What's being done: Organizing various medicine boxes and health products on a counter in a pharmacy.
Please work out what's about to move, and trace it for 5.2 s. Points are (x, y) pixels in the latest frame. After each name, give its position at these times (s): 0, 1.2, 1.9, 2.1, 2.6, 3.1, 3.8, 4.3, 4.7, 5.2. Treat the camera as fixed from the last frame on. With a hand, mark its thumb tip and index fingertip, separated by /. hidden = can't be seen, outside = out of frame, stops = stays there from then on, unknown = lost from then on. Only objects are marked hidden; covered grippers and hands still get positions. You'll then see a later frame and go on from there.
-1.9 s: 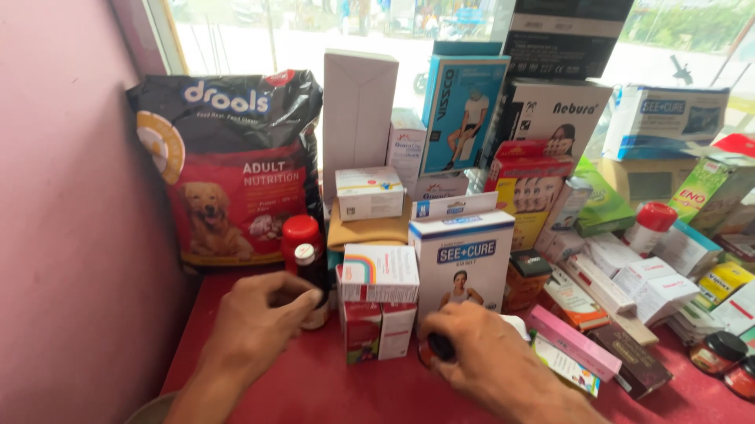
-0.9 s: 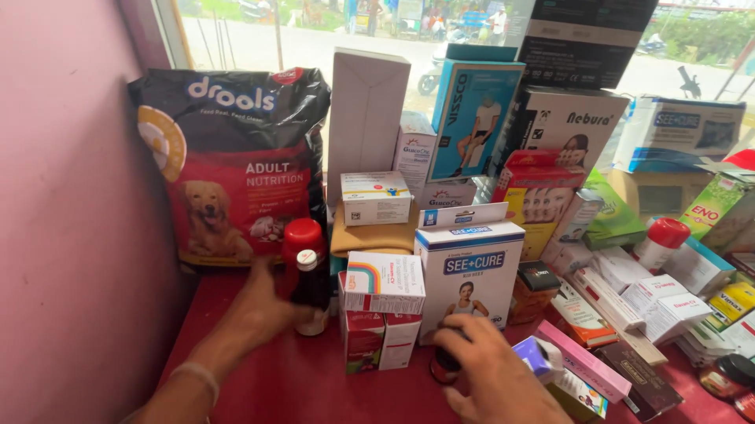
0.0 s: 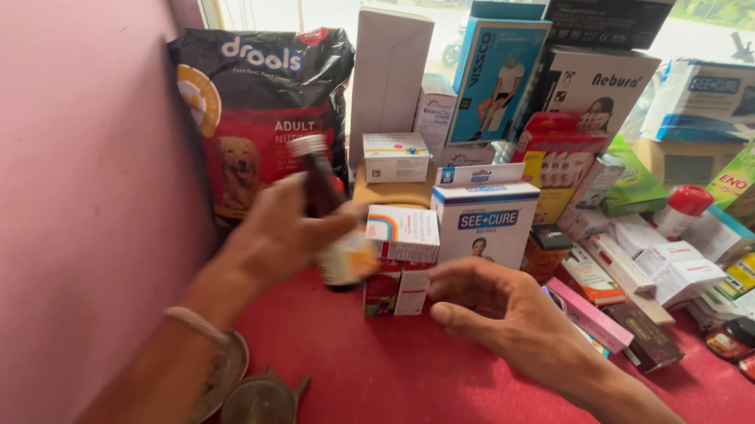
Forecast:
dark syrup bottle with white cap: (333, 218) (734, 340) (736, 348) stops
purple and white medicine box: hidden (570, 320) (524, 327) stops
red plastic jar with red lid: (325, 202) (325, 202) (329, 212) (329, 210) (255, 238) (217, 253) (241, 214) stops
white Nurokind-Gold box: (395, 157) (395, 157) (395, 157) (395, 157) (395, 157) (395, 157) (395, 157) (395, 157) (404, 161) (356, 121)
folded tan cloth: (392, 193) (392, 193) (392, 193) (392, 193) (392, 193) (392, 193) (392, 193) (392, 193) (396, 193) (377, 167)
left hand: (362, 215)/(335, 219) (562, 362)/(537, 306) (342, 248)/(312, 217) (349, 229)/(328, 208) (275, 259)/(249, 229) (240, 273)/(212, 244) (262, 233)/(229, 211) (369, 182)/(343, 178) (420, 150)/(412, 171) (363, 109)/(370, 126)
right hand: (440, 315)/(429, 290) (715, 355)/outside (607, 285)/(644, 263) (568, 281)/(598, 261) (421, 352)/(415, 333) outside/(263, 404) (349, 353)/(348, 342) (445, 268)/(450, 247) (485, 295)/(485, 275) (525, 320)/(523, 306)

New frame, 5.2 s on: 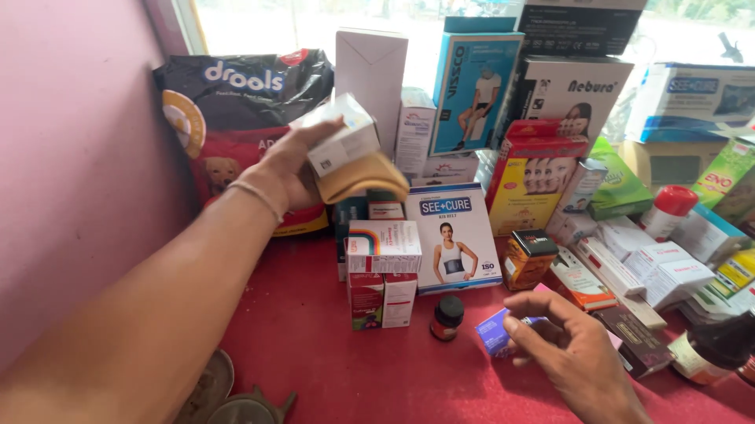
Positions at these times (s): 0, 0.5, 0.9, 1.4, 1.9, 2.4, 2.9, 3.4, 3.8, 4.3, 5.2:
purple and white medicine box: (500, 332) (500, 332) (500, 332) (500, 332) (500, 332) (500, 332) (500, 332) (500, 332) (500, 332) (481, 316) (508, 314)
white Nurokind-Gold box: (339, 134) (408, 132) (533, 225) (586, 274) (612, 298) (621, 324) (635, 335) (665, 280) (625, 270) stops
folded tan cloth: (361, 178) (461, 194) (534, 299) (602, 351) (646, 378) (663, 406) (669, 412) (656, 297) (600, 299) stops
left hand: (342, 123)/(352, 139) (388, 112)/(425, 123) (555, 217)/(552, 222) (628, 264)/(599, 252) (664, 282)/(589, 268) (668, 315)/(594, 285) (654, 376)/(632, 306) (518, 242)/(524, 206) (326, 180)/(332, 163) (385, 266)/(353, 232) (396, 272)/(350, 233)
right hand: (509, 322)/(507, 308) (581, 242)/(508, 250) (613, 271)/(565, 251) (695, 307)/(612, 292) (749, 335)/(647, 314) (745, 346)/(651, 331) (727, 356)/(638, 341) (724, 290)/(673, 274) (672, 293)/(636, 303) (454, 339)/(462, 264) (515, 313)/(531, 302)

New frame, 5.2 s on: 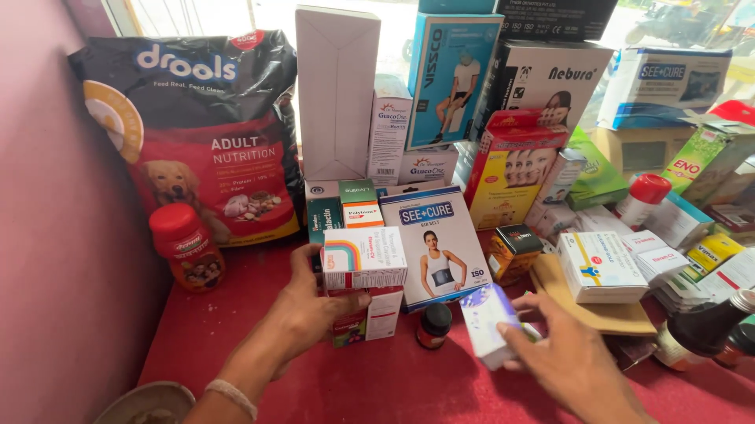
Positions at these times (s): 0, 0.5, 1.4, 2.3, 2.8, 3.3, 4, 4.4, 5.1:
white box with rainbow stripe: (363, 257) (363, 257) (351, 263) (399, 341) (424, 335) (550, 286) (595, 268) (559, 292) (547, 311)
bunch of four red and white medicine boxes: (365, 313) (365, 313) (354, 316) (400, 399) (415, 396) (440, 349) (434, 356) (434, 351) (412, 353)
left hand: (372, 292)/(318, 248) (370, 292)/(316, 248) (358, 331)/(311, 249) outside/(366, 320) (444, 410)/(394, 281) (471, 415)/(438, 284) (457, 411)/(422, 295) (460, 416)/(415, 299) (376, 292)/(359, 236)
right hand: (499, 326)/(514, 311) (495, 351)/(503, 317) (366, 329)/(347, 238) outside/(386, 294) (439, 379)/(421, 287) (541, 320)/(565, 251) (587, 280)/(612, 256) (553, 312)/(566, 272) (429, 325)/(425, 247)

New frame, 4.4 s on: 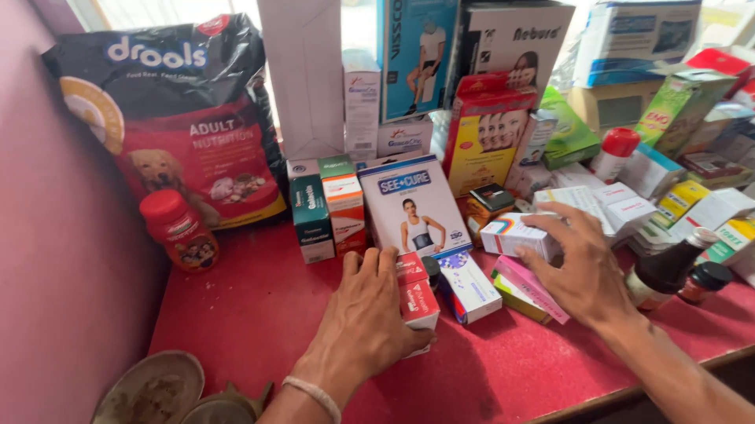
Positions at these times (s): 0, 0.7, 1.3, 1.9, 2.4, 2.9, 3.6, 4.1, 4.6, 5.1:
round metal dish: (149, 391) (149, 391) (149, 391) (149, 391) (149, 391) (149, 391) (149, 391) (149, 391) (149, 391) (154, 412)
white box with rainbow stripe: (519, 236) (490, 252) stops
bunch of four red and white medicine boxes: (414, 300) (395, 305) (395, 305) (395, 305) (395, 305) (395, 305) (395, 305) (395, 305) (387, 313) (377, 310)
dark green Galactin box: (311, 217) (311, 217) (305, 204) (221, 237) (201, 240) stops
orange and white box with green top: (343, 204) (343, 204) (343, 204) (343, 204) (343, 204) (326, 211) (228, 227) stops
left hand: (431, 346)/(389, 252) (347, 243)/(335, 200) (330, 240)/(287, 176) (250, 266)/(191, 210) (262, 246)/(187, 211) (291, 366)/(267, 312) (293, 358)/(273, 309) (293, 362)/(271, 311) (277, 322)/(269, 314) (175, 345)/(176, 334)
right hand: (517, 255)/(527, 218) (391, 265)/(389, 200) (419, 265)/(418, 226) (400, 260)/(396, 225) (352, 238)/(345, 166) (341, 225)/(305, 174) (247, 239)/(200, 194) (272, 226)/(271, 179) (391, 357)/(331, 264) (362, 357)/(318, 264)

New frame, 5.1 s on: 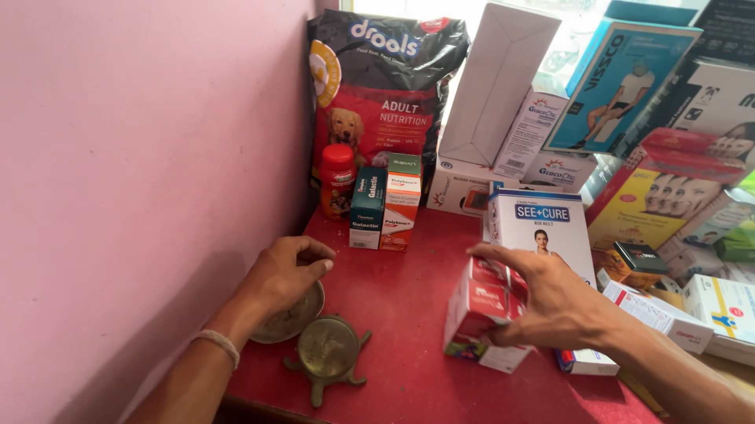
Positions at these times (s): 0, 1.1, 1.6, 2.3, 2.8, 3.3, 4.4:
round metal dish: (285, 309) (285, 318) (280, 329) (272, 327) (272, 327) (272, 327) hidden
bunch of four red and white medicine boxes: (488, 313) (341, 251) (330, 255) (332, 252) (344, 244) (321, 236) (321, 222)
left hand: (329, 263)/(328, 256) (283, 300)/(286, 276) (287, 302)/(284, 276) (317, 254)/(303, 205) (352, 282)/(362, 231) (317, 203)/(328, 216) (415, 194)/(411, 163)
right hand: (486, 340)/(468, 247) (337, 275)/(331, 192) (327, 278)/(322, 198) (356, 287)/(362, 219) (357, 291)/(366, 238) (333, 273)/(344, 240) (616, 357)/(623, 337)

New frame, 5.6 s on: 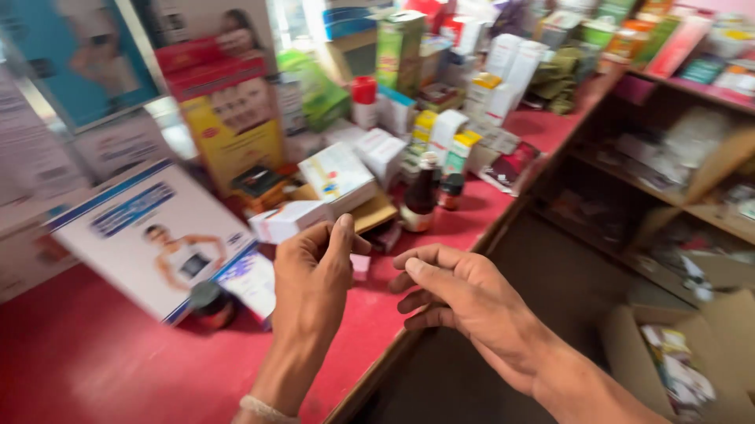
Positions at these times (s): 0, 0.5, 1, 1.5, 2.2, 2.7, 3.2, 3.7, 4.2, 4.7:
left hand: (348, 221)/(363, 255) (556, 152)/(548, 174) (738, 96)/(725, 119) outside outside outside outside outside outside outside
right hand: (414, 263)/(393, 273) (580, 173)/(544, 173) outside/(731, 102) outside outside outside outside outside outside outside

